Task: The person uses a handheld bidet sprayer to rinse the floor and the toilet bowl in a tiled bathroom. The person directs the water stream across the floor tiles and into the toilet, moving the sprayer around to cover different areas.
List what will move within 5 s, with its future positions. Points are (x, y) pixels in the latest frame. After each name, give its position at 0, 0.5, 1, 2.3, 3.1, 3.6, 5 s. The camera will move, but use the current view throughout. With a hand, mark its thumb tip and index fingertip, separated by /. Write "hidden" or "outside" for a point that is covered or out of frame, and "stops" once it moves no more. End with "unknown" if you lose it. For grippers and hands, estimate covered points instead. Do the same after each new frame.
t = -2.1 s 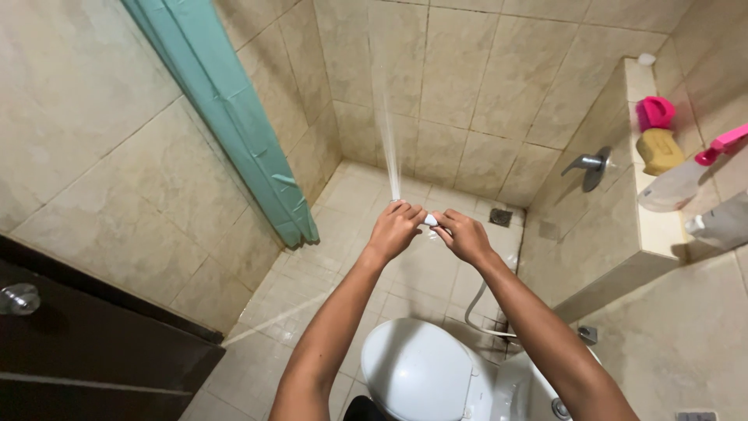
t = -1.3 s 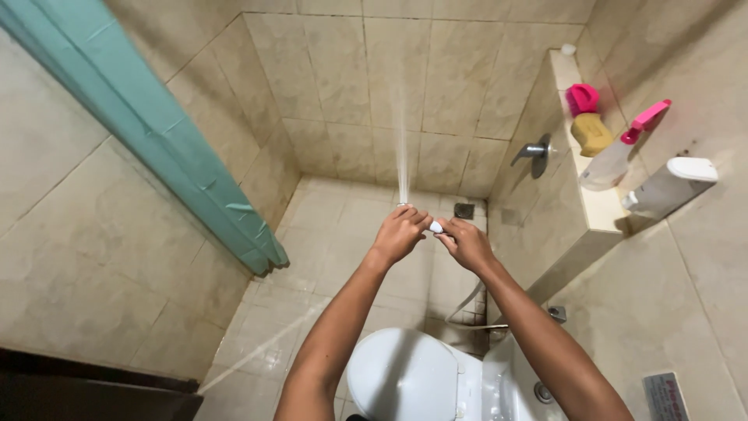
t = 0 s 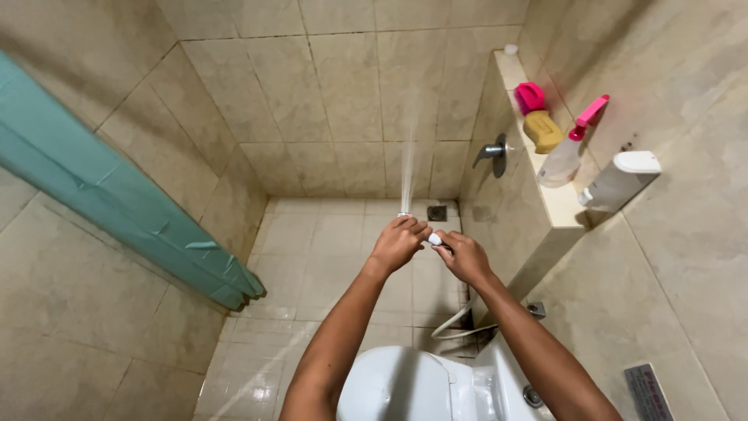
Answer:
white handheld bidet sprayer: (431, 236) (392, 244) (359, 254) (324, 300) (269, 335) (285, 329) (317, 275)
left hand: (421, 247)/(428, 231) (384, 258)/(388, 240) (354, 268)/(354, 251) (324, 314)/(320, 302) (273, 345)/(264, 337) (287, 342)/(281, 332) (314, 287)/(311, 276)
right hand: (433, 247)/(435, 233) (396, 255)/(396, 241) (366, 262)/(361, 251) (332, 308)/(327, 302) (279, 340)/(270, 332) (294, 336)/(291, 327) (329, 281)/(319, 271)

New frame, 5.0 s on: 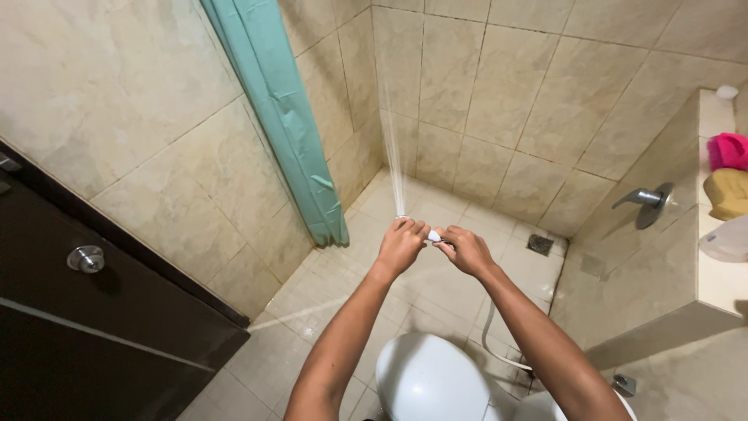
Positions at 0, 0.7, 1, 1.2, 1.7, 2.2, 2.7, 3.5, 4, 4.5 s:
white handheld bidet sprayer: (430, 235) (436, 246) (439, 260) (443, 268) (454, 291) (485, 318) (536, 340) (587, 350) (563, 321) (500, 300)
left hand: (423, 244)/(425, 233) (428, 257)/(431, 246) (431, 270)/(433, 260) (433, 283)/(442, 265) (438, 300)/(452, 285) (469, 326)/(485, 312) (520, 347)/(536, 336) (579, 350)/(579, 346) (555, 330)/(556, 319) (495, 311)/(497, 297)
right hand: (438, 244)/(433, 233) (440, 257)/(439, 247) (442, 271)/(441, 258) (446, 279)/(443, 267) (454, 302)/(455, 288) (483, 327)/(489, 315) (534, 348)/(538, 338) (587, 357)/(586, 347) (567, 328)/(565, 318) (504, 308)/(499, 297)

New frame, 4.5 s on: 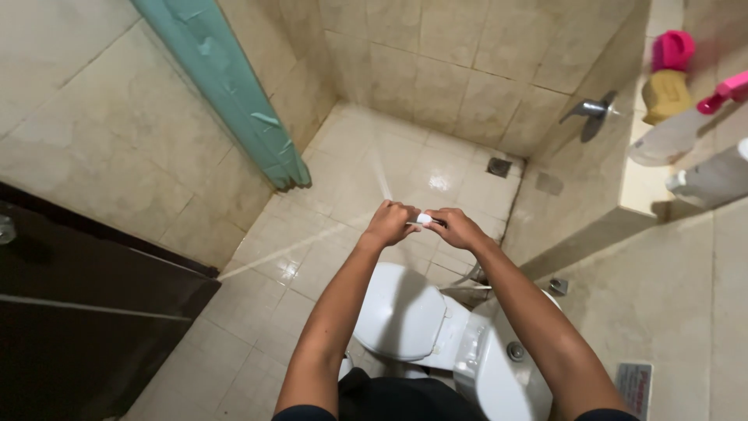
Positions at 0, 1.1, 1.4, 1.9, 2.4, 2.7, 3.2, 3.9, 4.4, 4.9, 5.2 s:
white handheld bidet sprayer: (422, 218) (362, 221) (362, 226) (357, 231) (345, 229) (338, 225) (328, 216) (356, 201) (376, 196) (380, 192) (376, 189)
left hand: (417, 229)/(419, 216) (361, 232)/(360, 219) (363, 236)/(358, 228) (359, 240)/(354, 234) (346, 235)/(338, 234) (339, 234)/(335, 229) (323, 224)/(322, 218) (352, 218)/(350, 201) (372, 210)/(371, 195) (374, 199)/(375, 193) (369, 197)/(370, 186)
right hand: (424, 225)/(422, 215) (366, 226)/(363, 217) (365, 230)/(363, 227) (361, 237)/(358, 234) (350, 233)/(344, 225) (344, 230)/(340, 223) (336, 223)/(331, 209) (362, 210)/(359, 195) (381, 204)/(378, 190) (387, 201)/(384, 187) (382, 197)/(378, 183)

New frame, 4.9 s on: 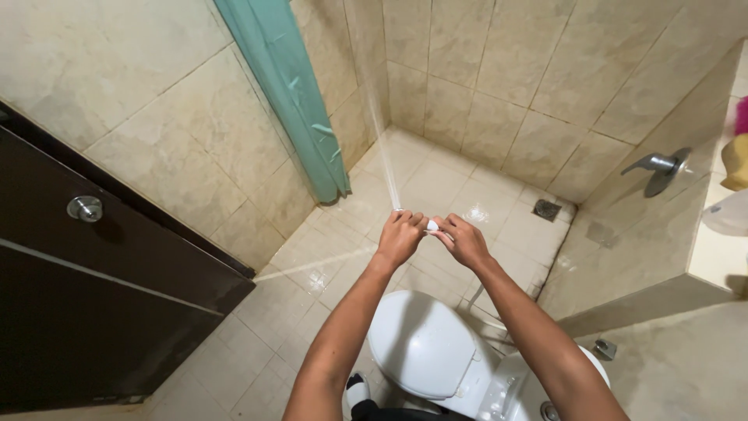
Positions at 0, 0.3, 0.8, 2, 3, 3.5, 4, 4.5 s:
white handheld bidet sprayer: (429, 225) (426, 221) (414, 224) (416, 253) (432, 259) (437, 264) (415, 270) (385, 276)
left hand: (422, 231)/(423, 225) (418, 228)/(421, 218) (407, 231)/(410, 218) (416, 259)/(410, 256) (430, 265)/(427, 260) (435, 271)/(436, 264) (415, 277)/(415, 268) (387, 283)/(386, 276)
right hand: (434, 234)/(433, 220) (430, 230)/(429, 216) (419, 232)/(416, 217) (420, 259)/(416, 250) (434, 263)/(433, 256) (440, 269)/(438, 264) (417, 274)/(418, 274) (387, 281)/(389, 280)

